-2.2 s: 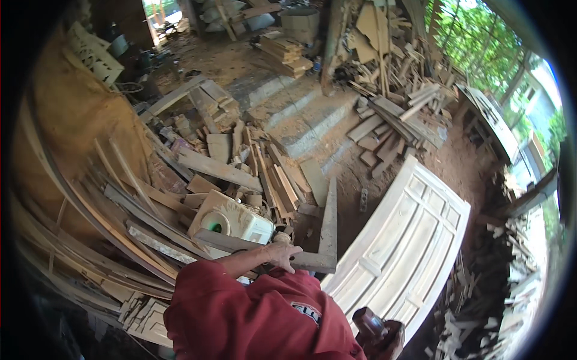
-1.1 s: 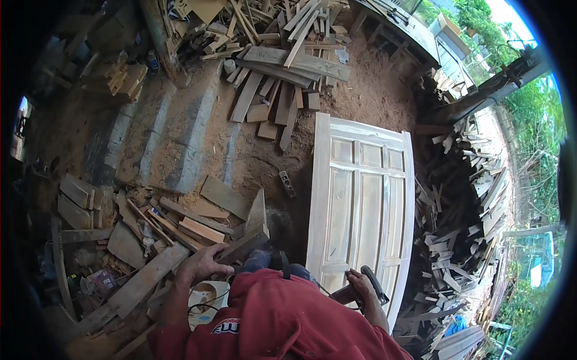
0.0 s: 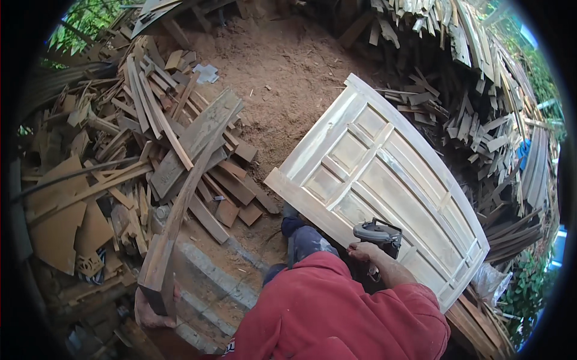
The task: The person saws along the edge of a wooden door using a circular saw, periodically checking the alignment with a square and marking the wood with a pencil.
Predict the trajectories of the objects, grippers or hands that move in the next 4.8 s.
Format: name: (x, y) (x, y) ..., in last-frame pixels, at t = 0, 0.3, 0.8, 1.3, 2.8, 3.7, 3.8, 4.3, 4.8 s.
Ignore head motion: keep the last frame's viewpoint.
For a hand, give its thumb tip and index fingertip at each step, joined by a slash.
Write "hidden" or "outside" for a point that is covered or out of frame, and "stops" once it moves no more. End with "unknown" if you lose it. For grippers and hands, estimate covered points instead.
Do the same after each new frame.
large L-shaped wooden square: (167, 238) (187, 141) (329, 108) (331, 108) (335, 75) (327, 110) (332, 112) (339, 120) (339, 133)
red and grey circular saw: (376, 239) (371, 222) (359, 240) (287, 230) (199, 89) (253, 16) (255, 15) (273, 4) outside
left hand: (176, 326)/(162, 269) (147, 227)/(167, 168) (260, 56)/(297, 49) (302, 49)/(326, 56) (330, 32)/(349, 48) (363, 89)/(356, 107) (369, 93)/(360, 109) (369, 112)/(363, 117) (367, 119)/(365, 124)
right hand: (349, 256)/(349, 251) (340, 236)/(343, 232) (326, 226)/(331, 228) (274, 192)/(282, 207) (200, 111)/(204, 107) (258, 30)/(262, 30) (261, 29)/(265, 30) (269, 18)/(266, 24) (281, 8)/(276, 14)

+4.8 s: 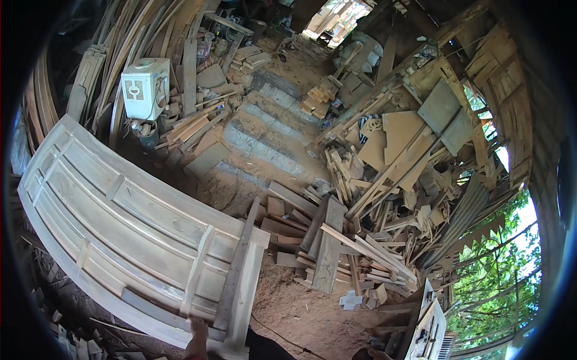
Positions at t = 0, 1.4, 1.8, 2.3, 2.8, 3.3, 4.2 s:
large L-shaped wooden square: (226, 301) (227, 296) (227, 296) (227, 296) (234, 295) (226, 300) (89, 310)
red and grey circular saw: (365, 355) (370, 332) (359, 326) outside outside outside (168, 261)
saw power cord with taped splice: (305, 350) (291, 270) (145, 287) (108, 242) stops
left hand: (207, 326)/(204, 322) (305, 155)/(306, 154) (136, 143)/(135, 136) (181, 319)/(182, 308) (237, 308)/(224, 299) (233, 309)/(217, 296) (34, 264)/(40, 244)
right hand: (366, 337)/(363, 335) (360, 336)/(356, 335) (350, 329)/(346, 329) outside outside outside (178, 293)/(179, 291)

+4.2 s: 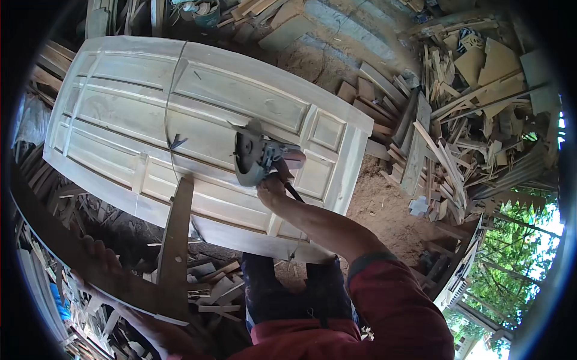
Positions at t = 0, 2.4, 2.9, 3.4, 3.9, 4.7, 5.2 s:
large L-shaped wooden square: (172, 274) hidden hidden (181, 255) (181, 253) (376, 267) (373, 168)
red and grey circular saw: (263, 157) (236, 158) stops
right hand: (273, 195)/(273, 191) (316, 105)/(319, 101) (311, 134)/(310, 132) (309, 142)/(308, 141) (305, 191)/(304, 174) (393, 253)/(403, 247) (350, 237)/(342, 242)

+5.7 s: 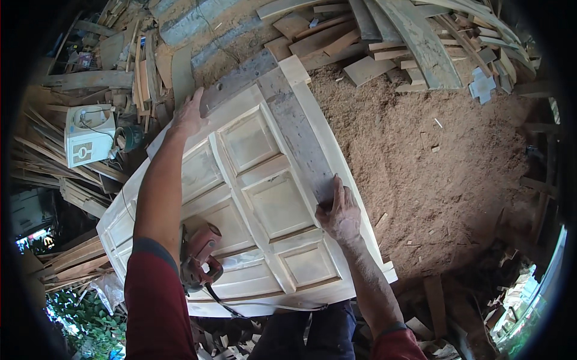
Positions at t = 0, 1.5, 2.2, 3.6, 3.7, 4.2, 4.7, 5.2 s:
large L-shaped wooden square: (287, 112) (306, 101) (335, 116) (323, 110) (320, 108) (308, 87) (311, 83) (309, 118)
left hand: (205, 122)/(198, 87) (220, 93)/(215, 69) (209, 93)/(202, 74) (214, 96)/(202, 83) (213, 96)/(200, 84) (218, 98)/(200, 83) (211, 97)/(196, 82) (214, 92)/(200, 80)
right hand: (320, 210)/(340, 177) (322, 171)/(337, 144) (327, 169)/(340, 152) (336, 207)/(358, 187) (321, 188)/(347, 164) (294, 101)/(305, 88) (292, 101)/(303, 85) (463, 305)/(488, 262)

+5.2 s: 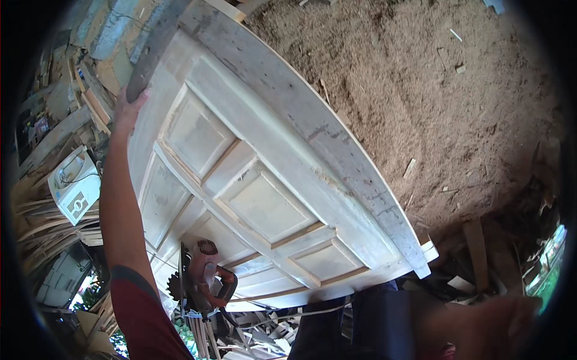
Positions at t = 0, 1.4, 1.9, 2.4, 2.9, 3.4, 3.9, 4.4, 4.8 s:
large L-shaped wooden square: (261, 72) hidden hidden (271, 107) (270, 73) (259, 66) stops
red and grey circular saw: (202, 279) (202, 279) (202, 279) (202, 279) (202, 279) (202, 279) (220, 254) (228, 303) (434, 349)
black pencil: hidden (441, 289) (434, 256) (442, 268) hidden hidden hidden hidden hidden

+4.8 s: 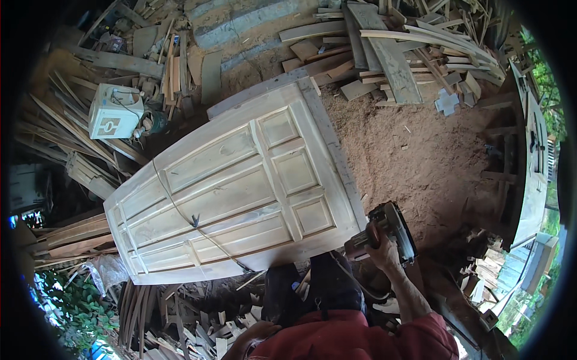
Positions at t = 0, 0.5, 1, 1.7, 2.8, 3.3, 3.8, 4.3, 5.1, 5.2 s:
large L-shaped wooden square: (320, 115) (320, 115) (320, 115) (314, 127) (291, 137) (286, 141) (287, 130) (316, 147) stops
red and grey circular saw: (383, 236) (402, 268) (399, 260) (395, 247) (376, 248) (375, 254) stops
left hand: (275, 333)/(279, 327) (261, 333)/(248, 337) (227, 163)/(216, 161) (246, 94)/(245, 85) (252, 90)/(246, 76) (250, 89)/(244, 76) (258, 81)/(262, 67) (373, 221)/(377, 225) (376, 230)/(374, 226) (378, 229)/(376, 226)
right hand: (367, 247)/(379, 225) (395, 276)/(400, 263) (391, 280)/(396, 270) (388, 270)/(393, 263) (367, 278)/(376, 269) (368, 282)/(376, 274) (367, 283)/(373, 273) stops

